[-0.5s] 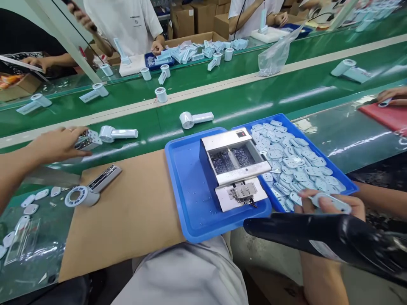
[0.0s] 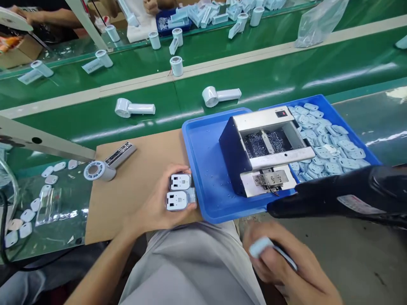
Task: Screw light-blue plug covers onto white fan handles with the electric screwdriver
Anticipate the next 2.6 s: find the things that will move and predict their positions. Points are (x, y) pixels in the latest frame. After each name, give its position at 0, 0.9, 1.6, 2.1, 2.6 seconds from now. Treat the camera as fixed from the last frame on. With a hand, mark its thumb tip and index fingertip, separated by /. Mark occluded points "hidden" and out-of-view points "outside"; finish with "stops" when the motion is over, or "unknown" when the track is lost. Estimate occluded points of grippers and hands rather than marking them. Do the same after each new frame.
pair of white fan handles: (179, 191) (185, 198) (184, 202) (184, 203) (188, 201)
light-blue plug cover: (261, 247) (181, 185) (184, 190) stops
light-blue plug cover: (285, 258) (198, 187) (197, 197) (185, 213) (191, 210)
left hand: (194, 205)/(190, 171) (197, 207)/(178, 182) (199, 210)/(176, 198) (195, 239)/(180, 200) (201, 225)/(182, 199)
right hand: (249, 235)/(239, 231) (166, 189)/(188, 181) (186, 195)/(188, 196) (171, 200)/(183, 208) (303, 223)/(283, 196)

